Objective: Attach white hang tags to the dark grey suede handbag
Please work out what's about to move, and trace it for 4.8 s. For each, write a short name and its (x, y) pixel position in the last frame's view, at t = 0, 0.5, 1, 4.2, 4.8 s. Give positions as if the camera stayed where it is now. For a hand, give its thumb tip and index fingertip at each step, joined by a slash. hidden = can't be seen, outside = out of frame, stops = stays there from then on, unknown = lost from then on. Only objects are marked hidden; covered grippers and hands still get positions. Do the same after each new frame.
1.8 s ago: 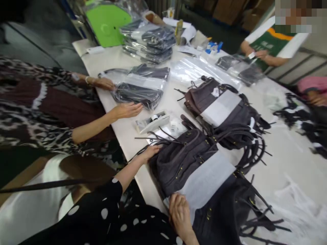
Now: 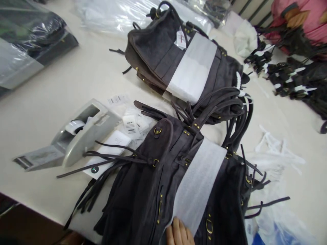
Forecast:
dark grey suede handbag bundle with white band: hidden (186, 206) (181, 238) outside outside

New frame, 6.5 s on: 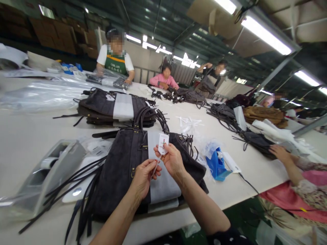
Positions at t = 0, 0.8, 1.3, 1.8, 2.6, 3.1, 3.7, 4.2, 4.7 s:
white hang tag with string: (163, 144) hidden hidden hidden (151, 153) (151, 148) (152, 143) stops
left hand: (157, 162)/(157, 164) (156, 156)/(154, 158) (150, 144)/(148, 148) (144, 126)/(144, 129) (135, 129)/(132, 132) (134, 129)/(134, 130) (134, 129)/(134, 129) (131, 131)/(133, 129) (132, 131)/(132, 129)
right hand: (164, 145)/(163, 144) (168, 152)/(172, 143) (147, 145)/(145, 148) (150, 138)/(151, 139) (139, 135)/(138, 137) (135, 131)/(135, 133) stops

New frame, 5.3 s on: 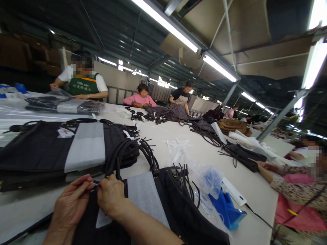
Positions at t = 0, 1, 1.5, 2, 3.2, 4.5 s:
white hang tag with string: (104, 217) (105, 211) (106, 210) (106, 212) (106, 211) (106, 209)
left hand: (90, 183)/(87, 177) (104, 183)/(103, 180) (104, 183)/(104, 180) (104, 182)/(105, 178) stops
right hand: (99, 188)/(100, 188) (108, 181)/(105, 180) (111, 180)/(108, 179) (109, 181)/(106, 180) (110, 182)/(108, 182) (109, 179)/(106, 179)

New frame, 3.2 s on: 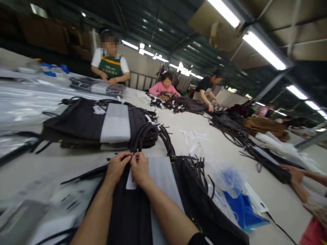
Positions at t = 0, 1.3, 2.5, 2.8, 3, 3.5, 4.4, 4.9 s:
white hang tag with string: (131, 180) (131, 178) (130, 179) (135, 177) (136, 174) (127, 172) (131, 172) (132, 173)
left hand: (131, 157)/(132, 155) (131, 156)/(131, 154) (129, 154)/(128, 153) (128, 154)/(127, 153) (128, 153)/(126, 154) (123, 156)/(121, 155) (124, 172)/(121, 172) (122, 172)/(118, 178)
right hand: (134, 157)/(133, 157) (133, 155)/(131, 154) (129, 160)/(130, 157) (129, 169)/(133, 161) (129, 167)/(133, 161) (129, 169)/(130, 167) unknown

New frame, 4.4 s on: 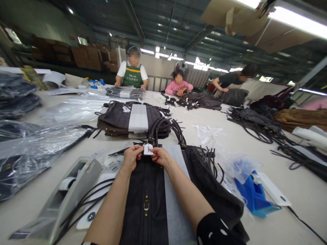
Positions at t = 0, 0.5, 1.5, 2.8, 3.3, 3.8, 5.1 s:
white hang tag with string: (148, 149) (149, 150) (146, 145) (144, 147) (143, 144) (164, 137) hidden
left hand: (144, 148)/(142, 149) (142, 148)/(140, 152) (146, 149)/(145, 147) (143, 148)/(144, 148) (143, 147)/(141, 140) (152, 155)/(152, 150) (116, 158)/(113, 156)

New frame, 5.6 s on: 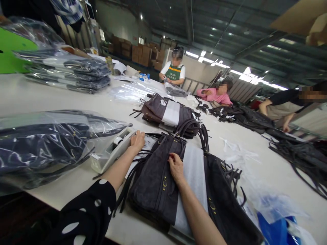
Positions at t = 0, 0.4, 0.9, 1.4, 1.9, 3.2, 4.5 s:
translucent barcode hang tag: hidden hidden (148, 142) (148, 143) (149, 143) (175, 169) (183, 167)
left hand: (143, 139)/(143, 136) (142, 137)/(143, 137) (143, 138)/(143, 137) (146, 142)/(144, 139) (150, 142)/(149, 141) (181, 161)/(183, 160) unknown
right hand: (171, 158)/(169, 154) (171, 158)/(169, 155) (172, 158)/(169, 155) (172, 158)/(169, 155) (172, 159)/(169, 156) (185, 146)/(185, 144) (186, 148)/(183, 148)

